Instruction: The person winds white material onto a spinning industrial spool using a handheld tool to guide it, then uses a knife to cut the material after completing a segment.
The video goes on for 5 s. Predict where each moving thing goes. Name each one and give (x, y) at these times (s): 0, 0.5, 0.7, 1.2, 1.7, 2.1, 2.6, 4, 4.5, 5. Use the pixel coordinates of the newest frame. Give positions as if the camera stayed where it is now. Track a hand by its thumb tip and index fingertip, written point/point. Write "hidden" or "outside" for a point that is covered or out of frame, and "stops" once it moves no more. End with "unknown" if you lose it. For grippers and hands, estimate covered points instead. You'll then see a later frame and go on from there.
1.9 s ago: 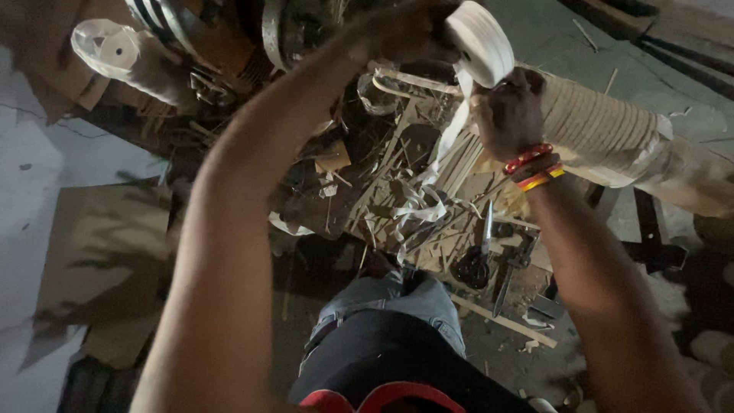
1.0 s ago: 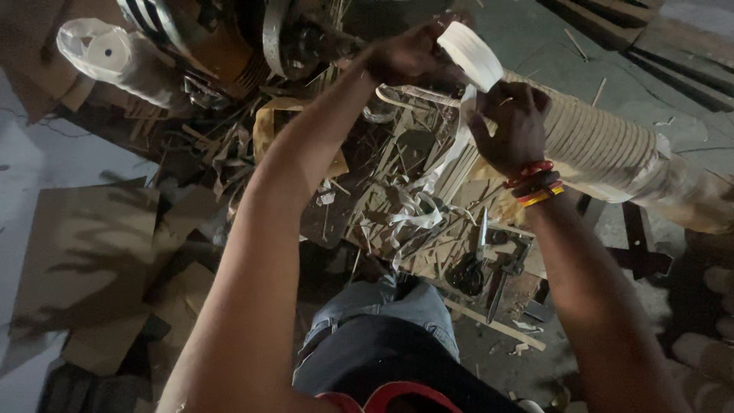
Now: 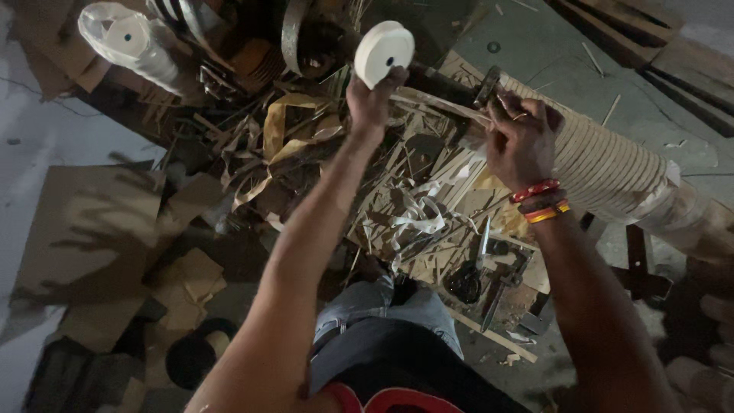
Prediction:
white tape roll: (384, 55) (452, 143) (473, 149) (465, 163) (456, 184) (462, 183) (420, 65) (351, 142) (454, 139) (392, 177)
left hand: (408, 79)/(382, 61) (466, 159)/(443, 139) (471, 159)/(457, 142) (479, 176)/(458, 161) (446, 179)/(449, 169) (455, 179)/(455, 157) (432, 101)/(421, 71) (374, 137)/(351, 130) (462, 161)/(444, 133) (411, 186)/(393, 170)
right hand: (491, 127)/(489, 103) (491, 133)/(484, 98) (487, 131)/(482, 106) (489, 132)/(476, 108) (484, 130)/(471, 108) (472, 131)/(453, 122) (470, 125)/(448, 113) (471, 132)/(451, 115) (455, 149)/(457, 128) (470, 135)/(447, 124)

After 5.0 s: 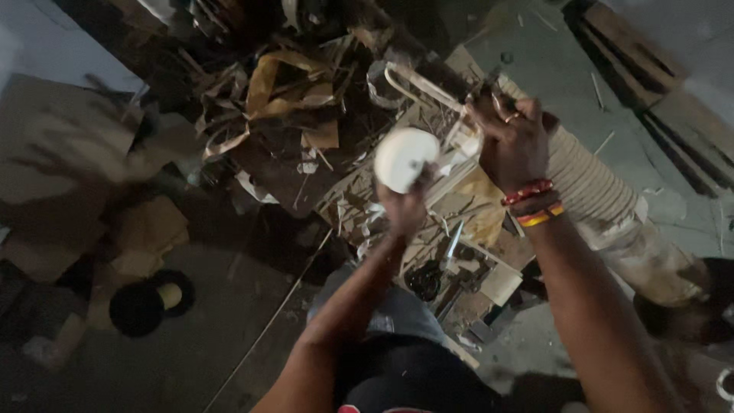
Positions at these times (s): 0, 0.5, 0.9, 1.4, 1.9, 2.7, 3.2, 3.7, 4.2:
white tape roll: (406, 159) (428, 204) (427, 212) (440, 197) (429, 193) (426, 206) (438, 211) (446, 215) (442, 241)
left hand: (424, 171)/(409, 153) (434, 202)/(421, 180) (441, 215)/(426, 208) (449, 211)/(430, 192) (443, 202)/(424, 190) (432, 214)/(438, 200) (437, 216)/(453, 218) (449, 245)/(439, 214) (431, 245)/(434, 235)
right hand: (493, 132)/(474, 115) (493, 138)/(471, 118) (497, 142)/(480, 114) (480, 150)/(483, 126) (479, 147)/(490, 143) (473, 228)/(473, 237) (457, 224)/(466, 238) (445, 227)/(468, 236) (465, 233)/(469, 232)

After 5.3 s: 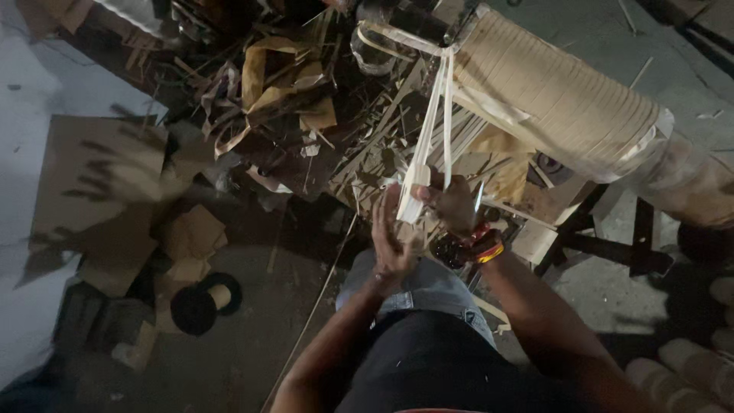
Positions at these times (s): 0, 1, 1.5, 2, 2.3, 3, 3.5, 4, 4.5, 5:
white tape roll: (414, 193) (389, 188) (386, 184) (379, 212) (373, 253) (368, 272) (375, 271) (379, 266) (399, 274) (398, 280)
left hand: (411, 223)/(389, 188) (401, 188)/(389, 178) (399, 187)/(384, 179) (394, 214)/(375, 201) (385, 255)/(367, 250) (380, 276)/(365, 268) (386, 279)/(370, 271) (378, 283)/(372, 268) (394, 215)/(394, 196) (445, 110)/(443, 116)
right hand: (417, 187)/(414, 182) (422, 224)/(454, 184) (418, 121)/(424, 103) (414, 172)/(418, 173) (407, 209)/(409, 209) (389, 255)/(388, 252) (385, 270)/(380, 256) (389, 274)/(386, 259) (397, 273)/(396, 259) (402, 279)/(397, 265)

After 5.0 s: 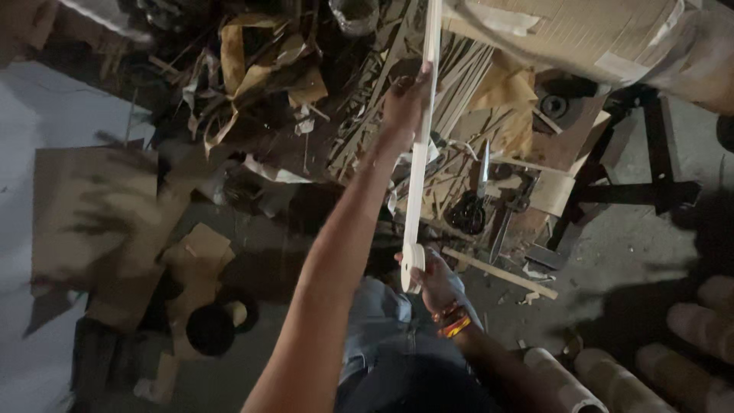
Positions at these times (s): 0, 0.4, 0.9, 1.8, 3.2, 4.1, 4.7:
white tape roll: (412, 267) (414, 271) (414, 265) (398, 260) (388, 161) (415, 143) (422, 142)
left hand: (431, 73)/(431, 80) (434, 85)/(434, 104) (430, 91)/(432, 113) (439, 78)/(445, 71) (450, 10)/(444, 42) (432, 61)/(434, 62) (435, 50)/(446, 41)
right hand: (414, 268)/(409, 251) (419, 280)/(417, 252) (414, 273)/(414, 246) (396, 273)/(401, 239) (402, 161)/(391, 131) (414, 149)/(413, 126) (416, 150)/(431, 124)

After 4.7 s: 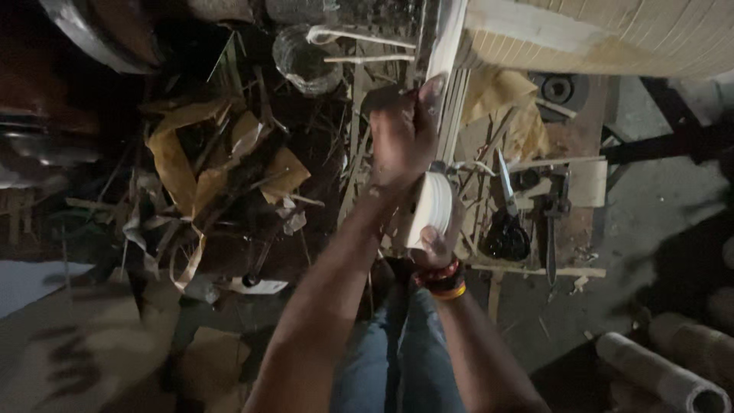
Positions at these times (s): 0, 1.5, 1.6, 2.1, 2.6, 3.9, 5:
white tape roll: (431, 210) (462, 137) (458, 145) (466, 143) (443, 104) (429, 117) (448, 101)
left hand: (426, 89)/(439, 74) (446, 78)/(449, 98) (430, 96)/(438, 100) (458, 148)/(427, 122) (452, 122)/(425, 90) (441, 112)/(413, 90) (458, 106)/(437, 76)
right hand: (428, 229)/(438, 179) (468, 141)/(480, 125) (462, 145)/(475, 127) (459, 148)/(469, 119) (433, 111)/(433, 95) (409, 193)/(415, 197) (421, 154)/(419, 155)

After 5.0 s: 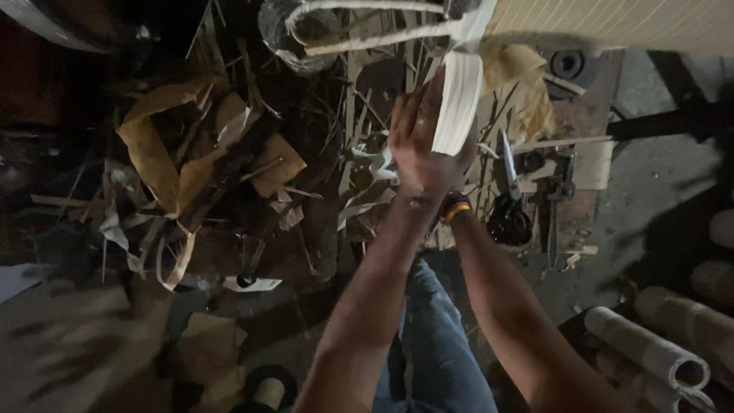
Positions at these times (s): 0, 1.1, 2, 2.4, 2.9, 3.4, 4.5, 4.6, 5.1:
white tape roll: (456, 103) (471, 105) (486, 107) (476, 119) (489, 164) (471, 132) (460, 121) (471, 120) (454, 132)
worn mallet: hidden (594, 183) (619, 51) (546, 42) outside (684, 26) outside outside outside
left hand: (466, 109)/(446, 76) (479, 112)/(453, 76) (481, 96)/(459, 68) (488, 117)/(454, 78) (482, 128)/(467, 116) (467, 109)/(451, 103) (466, 103)/(438, 91) (468, 101)/(437, 87) (465, 109)/(441, 97)
right hand: (416, 151)/(414, 152) (604, 190)/(604, 160) (583, 108)/(580, 112) (564, 81)/(565, 75) (605, 40)/(606, 37) (635, 98)/(627, 83) (601, 11)/(597, 25) outside/(597, 26) outside/(602, 10)

